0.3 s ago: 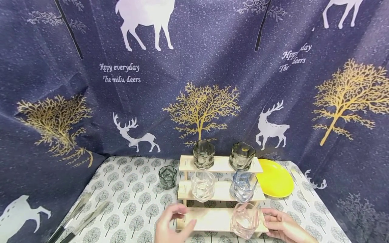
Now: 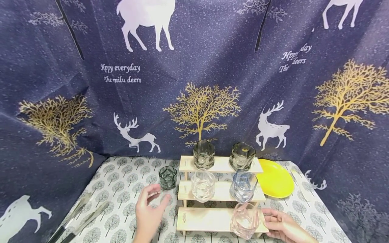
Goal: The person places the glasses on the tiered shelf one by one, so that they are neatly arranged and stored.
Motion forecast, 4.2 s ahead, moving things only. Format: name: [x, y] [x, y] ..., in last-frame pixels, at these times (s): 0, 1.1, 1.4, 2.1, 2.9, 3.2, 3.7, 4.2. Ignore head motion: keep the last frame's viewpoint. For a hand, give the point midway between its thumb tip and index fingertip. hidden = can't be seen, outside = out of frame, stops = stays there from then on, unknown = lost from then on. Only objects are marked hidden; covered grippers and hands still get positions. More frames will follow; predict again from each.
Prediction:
dark green faceted glass: [168, 178] [167, 177] [167, 176] [163, 179] [157, 196] [162, 205] [185, 214] [203, 221]
left hand: [164, 191] [168, 175] [168, 175] [165, 179] [160, 195] [167, 204] [188, 216] [204, 223]

